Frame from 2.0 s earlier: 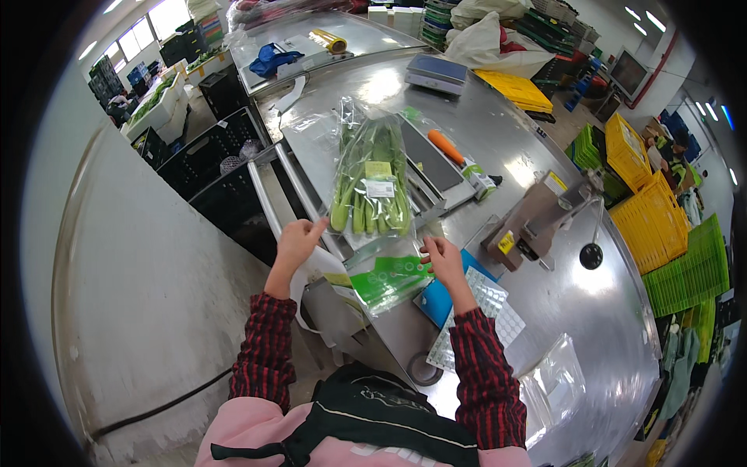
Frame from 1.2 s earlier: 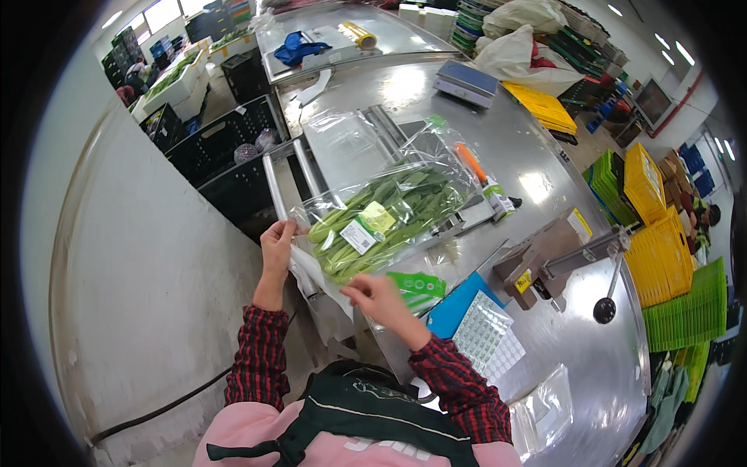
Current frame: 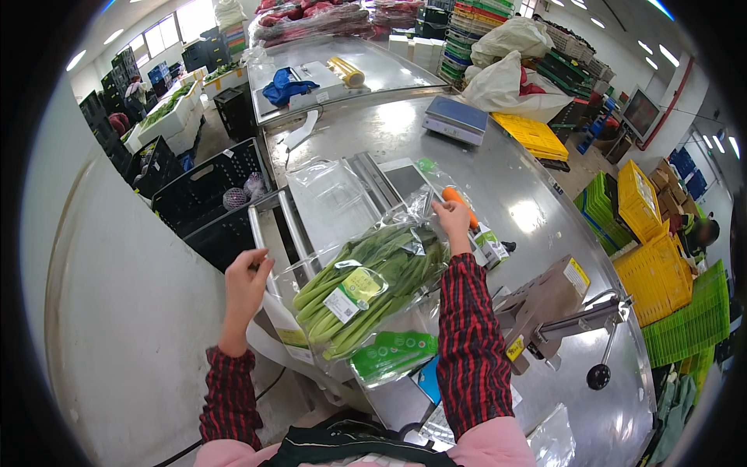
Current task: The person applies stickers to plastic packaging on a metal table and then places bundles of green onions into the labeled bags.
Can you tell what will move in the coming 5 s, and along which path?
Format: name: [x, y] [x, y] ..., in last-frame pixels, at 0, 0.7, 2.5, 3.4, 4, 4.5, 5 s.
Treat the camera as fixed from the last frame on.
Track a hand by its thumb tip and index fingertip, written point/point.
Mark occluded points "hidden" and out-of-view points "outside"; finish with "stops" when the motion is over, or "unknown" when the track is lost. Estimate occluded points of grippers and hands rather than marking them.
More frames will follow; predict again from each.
clear bag of leafy greens: [368, 280] [376, 293] [375, 275] [396, 238] [389, 252] stops
white backing strip of green labels: [286, 327] [375, 315] [363, 352] [332, 282] [395, 396] outside outside
clear plastic bag: [549, 441] [549, 441] [549, 441] [549, 441] [549, 441] [549, 441] outside
left hand: [273, 261]/[268, 250] [409, 239]/[395, 246] [380, 297]/[381, 295] [373, 181]/[367, 182] [446, 369]/[444, 356] outside outside
right hand: [432, 201]/[443, 206] [419, 248]/[423, 227] [401, 244]/[411, 249] [395, 328]/[390, 320] [379, 421]/[385, 396] outside outside

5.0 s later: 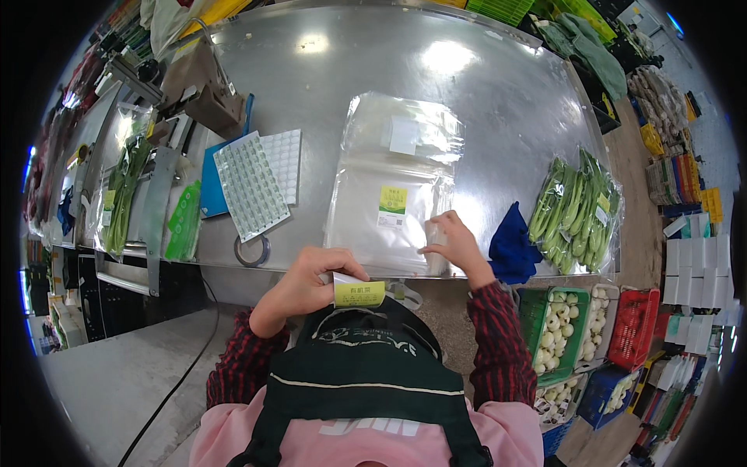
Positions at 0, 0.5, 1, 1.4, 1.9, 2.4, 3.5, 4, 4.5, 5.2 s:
white backing strip of green labels: [356, 292] [342, 265] [349, 299] [339, 290] [348, 264] [316, 279] [338, 276] [331, 298] [336, 290] [351, 271]
clear plastic bag: [389, 216] [401, 129] [401, 129] [401, 129] hidden hidden hidden hidden hidden hidden
clear plastic bag: hidden [387, 217] [387, 217] [390, 216] [398, 128] [398, 128] hidden hidden hidden hidden
clear plastic bag: hidden hidden hidden hidden [385, 208] [385, 218] [398, 128] [398, 128] hidden hidden
green and white sticker: [360, 293] [348, 261] [387, 214] [390, 207] [396, 127] hidden hidden hidden hidden hidden
green and white sticker: hidden hidden [365, 303] [364, 288] [363, 268] [387, 209] [392, 129] hidden hidden hidden
green and white sticker: hidden hidden hidden hidden hidden hidden [355, 269] [389, 212] hidden hidden
left hand: [354, 282]/[359, 273] [341, 259]/[348, 250] [343, 283]/[346, 277] [339, 282]/[345, 273] [352, 246]/[359, 226] [306, 268]/[303, 264] [338, 252]/[343, 236] [340, 285]/[336, 278] [331, 286]/[333, 281] [349, 252]/[357, 235]
right hand: [431, 244]/[438, 224] [467, 166]/[463, 163] [392, 214]/[393, 202] [427, 227]/[431, 221] [369, 261]/[370, 248] [402, 233]/[410, 198] [363, 266]/[362, 246] [399, 226]/[406, 196] [452, 191]/[452, 193] [366, 275]/[364, 261]

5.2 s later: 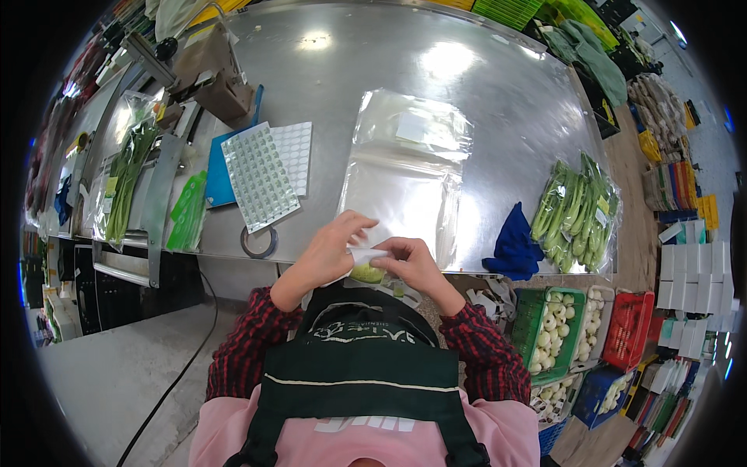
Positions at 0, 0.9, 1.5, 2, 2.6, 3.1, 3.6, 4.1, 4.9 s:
white backing strip of green labels: [364, 263] [346, 285] [351, 264] [329, 286] [342, 266] [348, 287] [310, 267] [356, 255] [335, 289]
clear plastic bag: [399, 208] [397, 212] [423, 128] [423, 128] hidden hidden hidden hidden hidden
clear plastic bag: hidden hidden [416, 201] [391, 208] [415, 125] [415, 125] [415, 125] hidden hidden
clear plastic bag: hidden hidden hidden hidden [397, 207] [397, 207] [398, 212] [414, 127] [414, 127]
green and white sticker: [368, 273] [398, 199] [425, 132] hidden hidden hidden hidden hidden hidden
green and white sticker: hidden hidden [367, 262] [392, 203] [406, 124] hidden hidden hidden hidden
green and white sticker: hidden hidden hidden hidden [368, 256] [402, 204] [399, 201] [419, 134] hidden
green and white sticker: hidden hidden hidden hidden hidden hidden [315, 286] [366, 254] [399, 201]
left hand: [364, 243]/[372, 227] [341, 277]/[340, 271] [353, 244]/[367, 211] [330, 276]/[332, 270] [343, 245]/[345, 232] [341, 269]/[343, 264] [303, 258]/[304, 248] [345, 235]/[345, 233] [336, 278]/[329, 274]
right hand: [379, 267]/[377, 253] [441, 209]/[444, 211] [375, 243]/[382, 237] [414, 233]/[418, 209] [403, 231]/[401, 213] [408, 211]/[413, 194] [438, 212]/[441, 214] [398, 223]/[402, 204] [426, 233]/[430, 214]

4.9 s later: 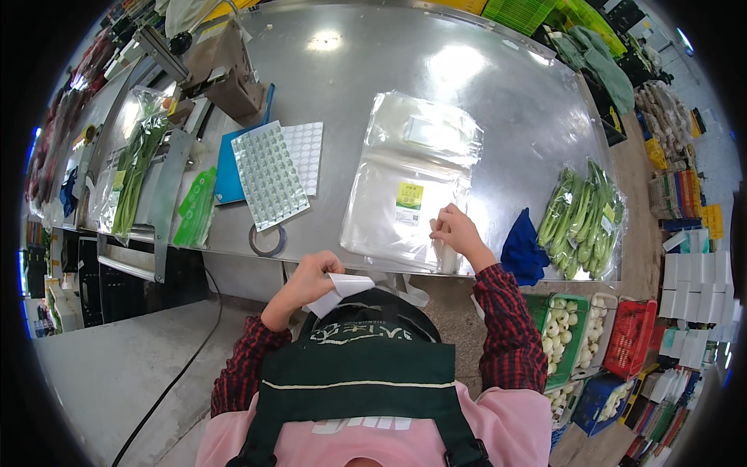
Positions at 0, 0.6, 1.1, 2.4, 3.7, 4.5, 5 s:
white backing strip of green labels: [342, 290] [289, 248] [276, 231] [363, 298] [356, 288] [359, 264] [348, 283]
clear plastic bag: [405, 215] [425, 137] [429, 139] [423, 129] hidden hidden hidden
green and white sticker: [409, 203] [425, 145] hidden hidden hidden hidden hidden
left hand: [343, 278]/[337, 274] [266, 231]/[266, 221] [251, 212]/[250, 205] [355, 289]/[351, 285] [356, 282]/[352, 274] [355, 247]/[361, 235] [345, 272]/[345, 267]
right hand: [433, 236]/[438, 217] [515, 254]/[525, 253] [431, 185]/[453, 164] [408, 211]/[418, 186] [411, 216]/[419, 202] [406, 238]/[406, 217] [412, 222]/[421, 192]

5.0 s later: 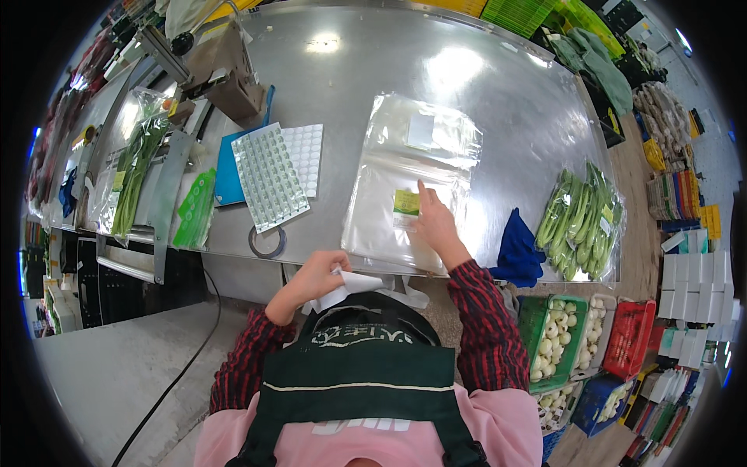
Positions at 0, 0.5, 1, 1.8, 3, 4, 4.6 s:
white backing strip of green labels: [349, 285] [348, 274] [357, 274] [324, 275] [340, 282] [340, 280] [357, 258]
clear plastic bag: hidden [406, 213] [406, 213] [407, 213] [427, 132] hidden hidden
clear plastic bag: hidden hidden hidden hidden [405, 214] [426, 134] hidden
clear plastic bag: hidden hidden hidden hidden hidden [405, 216] [425, 134]
green and white sticker: hidden hidden [392, 260] [396, 208] [425, 132] hidden hidden
left hand: [345, 274]/[345, 269] [339, 266]/[344, 259] [353, 272]/[364, 255] [324, 262]/[322, 259] [340, 276]/[342, 270] [327, 272]/[329, 268] [350, 248]/[357, 239]
right hand: [413, 224]/[422, 193] [464, 197]/[468, 192] [399, 234]/[403, 232] [447, 202]/[447, 204] [440, 228]/[445, 231] [417, 224]/[429, 195] [423, 226]/[426, 204]

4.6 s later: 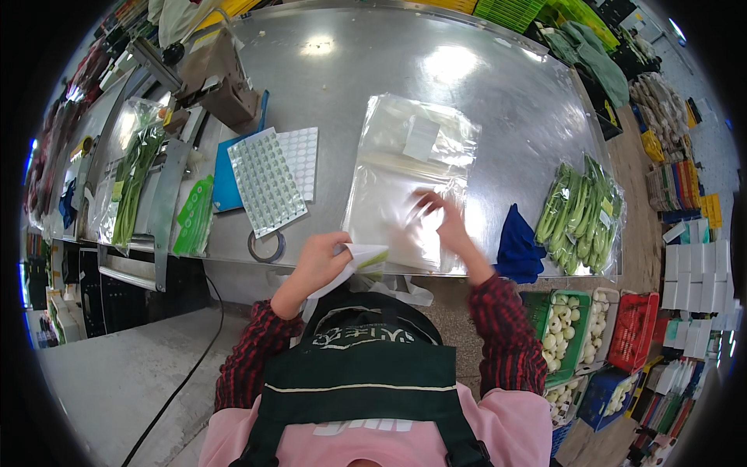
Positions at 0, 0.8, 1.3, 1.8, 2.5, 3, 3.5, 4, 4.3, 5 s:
white backing strip of green labels: [356, 259] [353, 277] [275, 290] [237, 287] [337, 289] [354, 258] [357, 288] [342, 285] [352, 271] [338, 292]
clear plastic bag: [403, 216] [403, 216] [403, 216] [403, 216] [404, 215] [421, 130] [421, 130] [421, 130] hidden hidden
clear plastic bag: hidden hidden hidden hidden hidden [404, 212] [404, 212] [405, 215] [425, 134] [425, 134]
green and white sticker: [372, 259] [372, 274] [406, 209] [406, 209] [405, 209] [417, 127] hidden hidden hidden hidden
green and white sticker: hidden hidden hidden hidden hidden [372, 257] [404, 207] [406, 202] [423, 138] hidden
left hand: [349, 250]/[355, 241] [355, 267]/[355, 261] [249, 283]/[250, 267] [216, 273]/[212, 268] [325, 278]/[330, 273] [343, 248]/[346, 241] [349, 279]/[352, 268] [341, 280]/[343, 273] [345, 262]/[348, 255] [337, 275]/[343, 268]
right hand: [420, 226]/[422, 203] [376, 258]/[379, 251] [439, 160]/[451, 149] [472, 184]/[490, 181] [432, 234]/[437, 231] [392, 245]/[392, 228] [413, 206]/[416, 197] [443, 223]/[447, 222] [430, 212]/[435, 193] [409, 221]/[417, 188]

